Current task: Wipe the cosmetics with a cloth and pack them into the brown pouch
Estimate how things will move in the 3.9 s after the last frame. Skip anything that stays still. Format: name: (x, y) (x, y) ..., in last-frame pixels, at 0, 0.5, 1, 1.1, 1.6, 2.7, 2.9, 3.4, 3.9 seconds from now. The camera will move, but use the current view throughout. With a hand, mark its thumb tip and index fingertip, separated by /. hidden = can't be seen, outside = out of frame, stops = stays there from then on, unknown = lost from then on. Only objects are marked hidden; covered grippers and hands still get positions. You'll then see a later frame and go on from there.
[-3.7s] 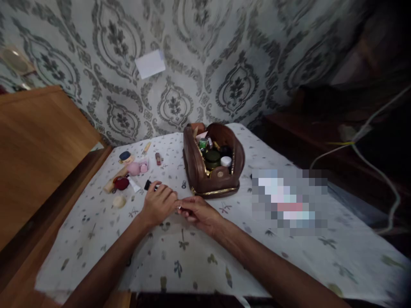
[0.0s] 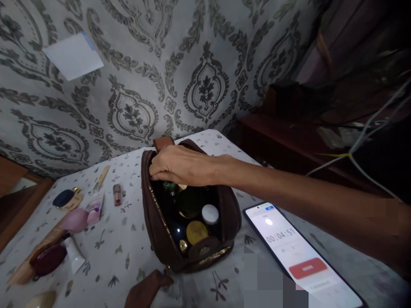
white wiping cloth: hidden hidden (164, 291) (163, 297) (140, 288) hidden hidden (84, 207) (93, 307)
slim beige tube with silver cap: (101, 179) (101, 179) (101, 179) (101, 179) (101, 179) (101, 179) (100, 177) (102, 184) (127, 284)
right hand: (153, 177)/(167, 184) (156, 174)/(169, 180) (157, 169)/(150, 168) (156, 170)/(149, 169) (157, 154)/(149, 158) outside outside (93, 298)/(105, 270) outside

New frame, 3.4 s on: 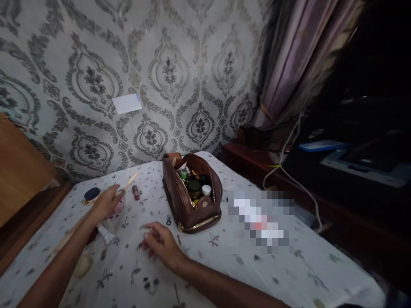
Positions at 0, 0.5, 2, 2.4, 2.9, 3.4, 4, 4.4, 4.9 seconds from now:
white wiping cloth: (120, 193) (132, 257) hidden (113, 261) (133, 283) (144, 262) (125, 259) (114, 258) (120, 254)
slim beige tube with silver cap: (129, 181) (152, 247) (141, 257) (134, 269) (132, 245) (149, 255) (133, 259) (139, 259) (139, 254)
left hand: (123, 193)/(122, 193) (132, 263)/(135, 250) unknown
right hand: (143, 235)/(142, 228) (154, 252)/(151, 252) (148, 265)/(151, 268) (138, 292)/(137, 277) (142, 281)/(136, 256) (154, 261)/(153, 260) (153, 267)/(154, 268) (152, 267)/(154, 270) (152, 262)/(153, 264)

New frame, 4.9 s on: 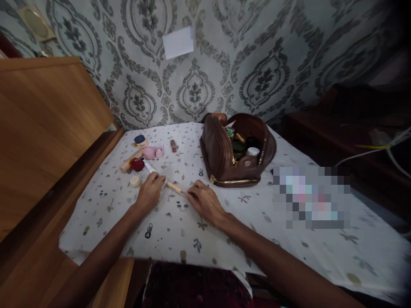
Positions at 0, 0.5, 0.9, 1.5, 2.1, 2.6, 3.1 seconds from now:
white wiping cloth: (163, 182) (163, 181) (163, 179) (163, 177) (181, 195) (163, 179) (191, 193)
slim beige tube with silver cap: (175, 188) (177, 187) (177, 186) (177, 184) (171, 173) (173, 184) (192, 170)
left hand: (163, 181)/(167, 179) (178, 190)/(182, 187) (165, 177)/(168, 178) (164, 175)/(168, 171) (181, 170)/(179, 178) (155, 149)/(161, 166) (200, 181)/(194, 176)
right hand: (187, 193)/(186, 196) (187, 193)/(186, 194) (186, 195)/(184, 193) (186, 187)/(184, 187) (184, 191)/(177, 186) (184, 194)/(177, 188) (189, 186)/(191, 193)

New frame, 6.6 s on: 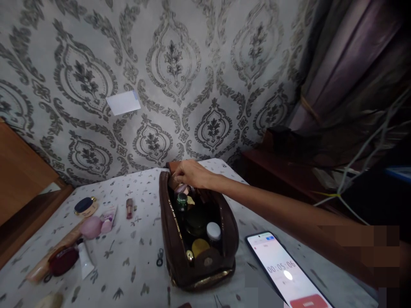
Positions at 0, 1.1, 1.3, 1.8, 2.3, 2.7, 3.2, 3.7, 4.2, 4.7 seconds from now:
white wiping cloth: hidden outside outside outside outside outside outside (71, 209) (78, 237) (91, 290)
beige foundation bottle with navy cap: (86, 206) (86, 206) (86, 206) (86, 206) (86, 206) (86, 206) (86, 206) (86, 206) (89, 207) (109, 280)
right hand: (177, 179)/(178, 185) (177, 177)/(171, 179) (176, 176)/(172, 179) (181, 175)/(175, 175) (175, 184)/(173, 182) (175, 182)/(171, 182) (178, 174)/(174, 177) (121, 283)/(100, 276) outside outside/(108, 290)

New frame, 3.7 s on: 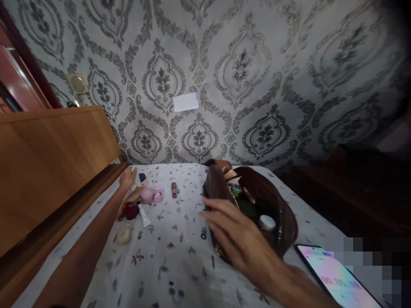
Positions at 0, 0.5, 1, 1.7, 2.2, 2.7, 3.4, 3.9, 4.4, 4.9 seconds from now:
white wiping cloth: (136, 178) (146, 197) (165, 232) (162, 253) (175, 273) (170, 277) (161, 278) (161, 304) (163, 279) (160, 279)
beige foundation bottle with navy cap: (143, 180) (144, 181) (172, 232) (174, 270) (183, 275) (176, 275) (174, 271) (175, 281) (177, 270) (174, 275)
left hand: (137, 169)/(137, 172) (147, 177)/(141, 177) (175, 231)/(171, 224) (163, 228)/(167, 225) (180, 286)/(178, 250) (181, 250)/(176, 258) (165, 272)/(170, 254) (175, 262)/(172, 265) (177, 287)/(169, 262) (170, 277)/(165, 267)
right hand: (212, 224)/(197, 215) (178, 263)/(167, 254) (170, 276)/(176, 236) (167, 292)/(170, 257) (175, 286)/(175, 274) (169, 293)/(174, 272) (165, 291)/(171, 265) (166, 292)/(171, 276) (169, 295)/(169, 264) (161, 306)/(166, 260)

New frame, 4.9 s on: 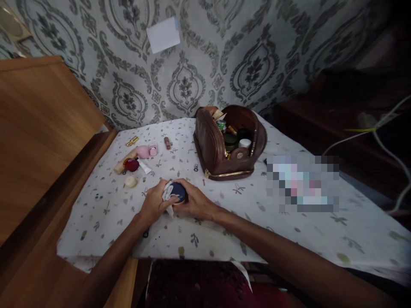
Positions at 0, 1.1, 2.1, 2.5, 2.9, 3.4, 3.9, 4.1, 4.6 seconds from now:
white wiping cloth: (168, 195) (167, 206) (167, 181) (165, 182) (168, 190) (167, 192) (172, 197) (170, 190) (167, 199)
beige foundation bottle with navy cap: (179, 193) (178, 193) (177, 182) (174, 186) (174, 183) (177, 183) (182, 179) (180, 184) (177, 188)
left hand: (175, 192)/(171, 189) (173, 179)/(171, 190) (182, 188)/(173, 170) (173, 186)/(170, 173) (172, 179)/(171, 178) (174, 183)/(172, 178) (177, 182)/(177, 189) (175, 181)/(172, 182) (164, 180)/(173, 179)
right hand: (172, 208)/(171, 185) (178, 206)/(175, 184) (178, 187)/(183, 182) (181, 179)/(180, 184) (176, 193)/(179, 180) (174, 193)/(176, 176) (182, 187)/(181, 169) (179, 192)/(178, 174) (179, 193)/(176, 182)

